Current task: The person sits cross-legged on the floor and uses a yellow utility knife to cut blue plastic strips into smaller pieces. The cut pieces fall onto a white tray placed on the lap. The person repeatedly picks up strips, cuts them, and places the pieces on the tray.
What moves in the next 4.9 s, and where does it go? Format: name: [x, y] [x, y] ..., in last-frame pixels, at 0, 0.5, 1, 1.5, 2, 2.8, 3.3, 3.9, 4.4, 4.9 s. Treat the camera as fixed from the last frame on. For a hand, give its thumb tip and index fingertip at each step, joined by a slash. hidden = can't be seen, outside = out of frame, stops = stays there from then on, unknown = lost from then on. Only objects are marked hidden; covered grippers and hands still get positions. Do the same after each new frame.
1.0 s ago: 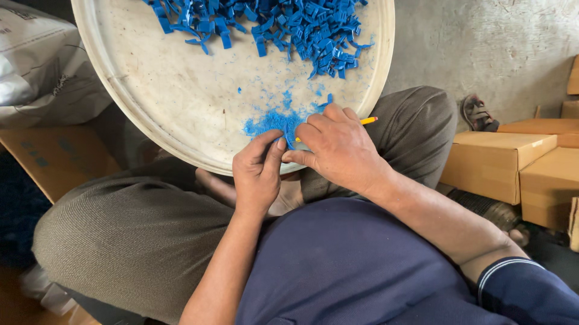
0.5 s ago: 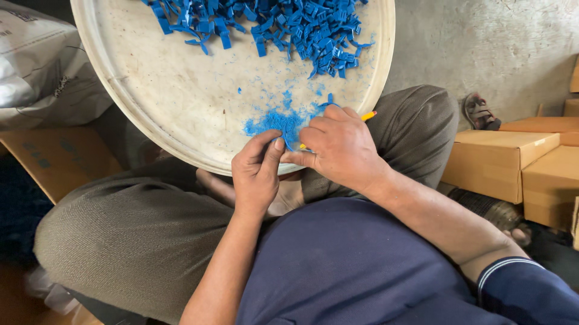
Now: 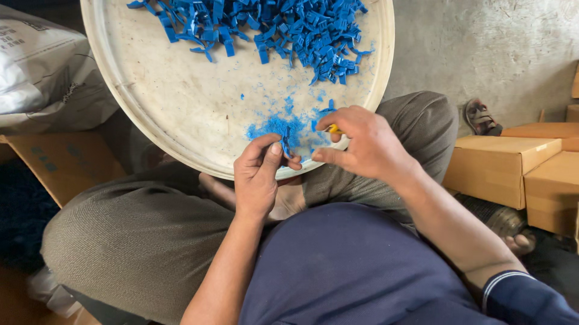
yellow utility knife: [334, 129] [346, 135] [346, 137] [346, 134] [340, 138] [348, 113] [327, 144] [324, 154] [325, 156] [333, 135]
small blue plastic piece: [327, 109] [327, 109] [327, 109] [327, 109] [327, 109] [324, 131] [297, 152] [313, 164] [312, 162] [295, 155]
left hand: [278, 147]/[284, 140] [287, 148]/[287, 141] [289, 147]/[286, 140] [289, 147]/[285, 141] [273, 147]/[276, 137] [294, 149]/[289, 133] [297, 148]/[304, 142] [306, 159]/[314, 160] [306, 157]/[314, 157] [305, 151]/[304, 143]
right hand: [312, 160]/[322, 132] [294, 169]/[310, 143] [296, 165]/[311, 144] [298, 161]/[312, 146] [326, 146]/[335, 140] [330, 120]/[333, 115] [305, 157]/[309, 141] [304, 177]/[331, 157] [304, 174]/[331, 157] [315, 142]/[319, 144]

